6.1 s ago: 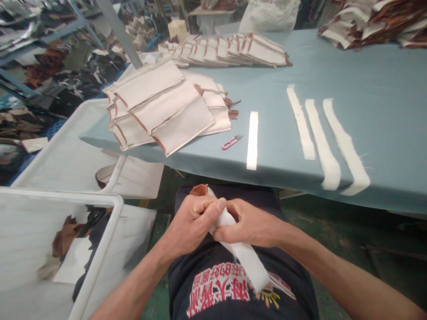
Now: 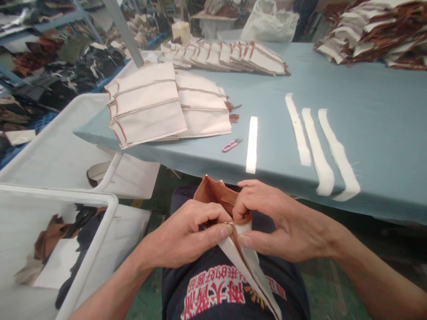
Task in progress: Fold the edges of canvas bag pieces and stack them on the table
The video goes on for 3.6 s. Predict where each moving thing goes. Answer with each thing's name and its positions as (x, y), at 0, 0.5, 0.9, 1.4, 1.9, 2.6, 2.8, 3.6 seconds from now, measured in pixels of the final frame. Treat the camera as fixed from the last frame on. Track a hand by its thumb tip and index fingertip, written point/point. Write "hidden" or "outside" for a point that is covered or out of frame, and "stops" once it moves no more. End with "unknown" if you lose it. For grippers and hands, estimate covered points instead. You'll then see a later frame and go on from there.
cream canvas bag piece with brown lining: (234, 231) (223, 221) (215, 227) (225, 225) (237, 214) (231, 199) (237, 197) (239, 200)
white tape strip: (252, 145) (252, 145) (252, 145) (252, 145) (252, 145) (252, 145) (254, 135) (253, 138)
left hand: (233, 226)/(226, 243) (225, 206)/(227, 222) (218, 209)/(221, 227) (236, 214)/(233, 230) (230, 185)/(227, 200) (236, 174)/(236, 171) (246, 167)/(246, 159) (245, 161)/(247, 162)
right hand: (235, 235)/(245, 229) (228, 211)/(233, 202) (227, 238)/(235, 242) (235, 233)/(244, 233) (258, 198)/(246, 200) (252, 162)/(251, 164) (257, 158)/(255, 163) (259, 159)/(258, 165)

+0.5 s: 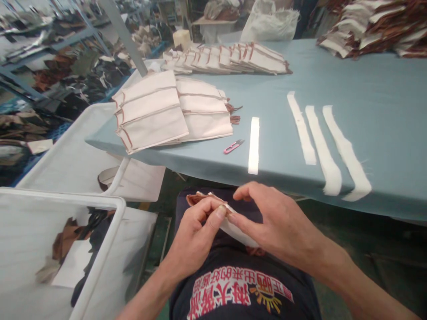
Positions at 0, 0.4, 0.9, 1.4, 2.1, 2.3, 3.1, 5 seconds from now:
cream canvas bag piece with brown lining: (225, 222) (218, 228) (228, 227) (240, 216) (234, 201) (240, 199) stops
white tape strip: (254, 146) (254, 146) (254, 146) (254, 146) (254, 146) (255, 136) (254, 139) (287, 66)
left hand: (225, 208)/(227, 224) (218, 211)/(222, 228) (236, 216)/(234, 231) (231, 186)/(228, 202) (237, 175)/(238, 173) (247, 168)/(247, 160) (246, 162)/(249, 163) (247, 167)/(250, 163)
right hand: (228, 212)/(233, 203) (227, 240)/(235, 243) (236, 234)/(245, 234) (259, 199)/(247, 202) (253, 163)/(253, 165) (259, 159)/(256, 164) (261, 160)/(260, 165) (300, 36)/(293, 55)

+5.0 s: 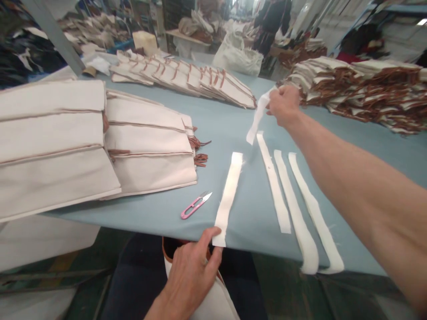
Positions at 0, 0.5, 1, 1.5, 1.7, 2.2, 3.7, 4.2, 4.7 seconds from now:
cream canvas bag piece with brown lining: (210, 289) (210, 289) (210, 289) outside outside outside outside outside outside
white tape strip: (260, 110) (282, 97) outside outside outside outside hidden outside outside
left hand: (215, 244)/(220, 233) (215, 249)/(212, 224) unknown
right hand: (274, 85)/(266, 102) (288, 91)/(278, 102) unknown

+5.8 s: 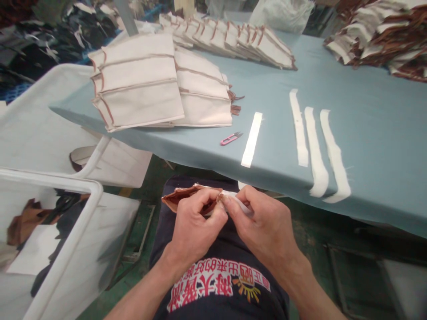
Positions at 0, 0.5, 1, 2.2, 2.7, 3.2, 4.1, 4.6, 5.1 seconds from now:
cream canvas bag piece with brown lining: (208, 204) (217, 227) (228, 229) (226, 237) (222, 239) (226, 232) (227, 226) (223, 240) (218, 223)
white tape strip: (236, 201) (237, 235) (251, 248) (237, 246) (233, 262) (243, 279) (201, 234) (204, 262) hidden
left hand: (220, 201)/(228, 207) (216, 216)/(218, 229) (224, 222)/(238, 238) (217, 224)/(236, 221) (221, 224)/(203, 242) (228, 232)/(201, 252) (215, 212)/(216, 202) (234, 210)/(234, 220) (231, 202)/(233, 206)
right hand: (227, 195)/(239, 211) (220, 208)/(238, 221) (236, 218)/(222, 191) (231, 209)/(238, 218) (230, 226)/(234, 238) (230, 231)/(241, 233) (240, 216)/(259, 222) (238, 208)/(249, 211) (243, 200)/(241, 208)

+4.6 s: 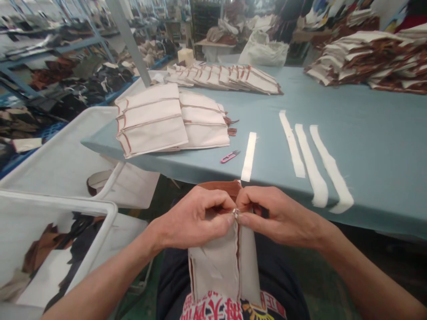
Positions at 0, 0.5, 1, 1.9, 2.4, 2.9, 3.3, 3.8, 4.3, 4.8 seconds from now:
cream canvas bag piece with brown lining: (223, 244) (218, 230) (224, 225) (221, 234) (220, 239) (218, 235) (212, 234) (216, 239) (211, 239) (211, 246)
left hand: (231, 217)/(232, 227) (229, 211)/(232, 215) (235, 214)/(236, 218) (231, 212)/(223, 223) (232, 210)/(223, 218) (227, 207)/(223, 215) (218, 205)/(210, 213) (211, 208)/(211, 221) (204, 210)/(210, 217) (208, 222)/(217, 222)
right hand: (235, 216)/(245, 219) (239, 208)/(237, 216) (242, 208)/(240, 220) (249, 209)/(252, 214) (247, 202)/(249, 208) (240, 200)/(245, 206) (232, 192)/(229, 194) (223, 212)/(222, 212) (219, 212)/(227, 219) (224, 220)/(229, 225)

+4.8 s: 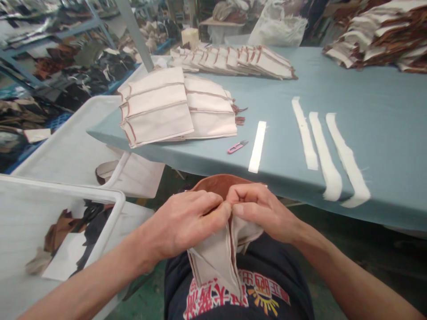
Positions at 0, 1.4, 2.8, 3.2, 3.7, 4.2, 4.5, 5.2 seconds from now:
cream canvas bag piece with brown lining: (220, 236) (237, 230) (243, 232) (240, 235) stops
left hand: (216, 212)/(225, 213) (241, 219)/(215, 233) (239, 208)/(245, 221) (239, 217)/(233, 223) (217, 209)/(221, 220) (219, 205)/(217, 214) (218, 207)/(232, 206) (222, 203)/(218, 211)
right hand: (234, 211)/(239, 215) (251, 218)/(256, 214) (248, 212)/(255, 207) (242, 207)/(250, 209) (238, 208)/(241, 213) (234, 204)/(239, 209) (235, 209)/(238, 212) (238, 208)/(243, 216)

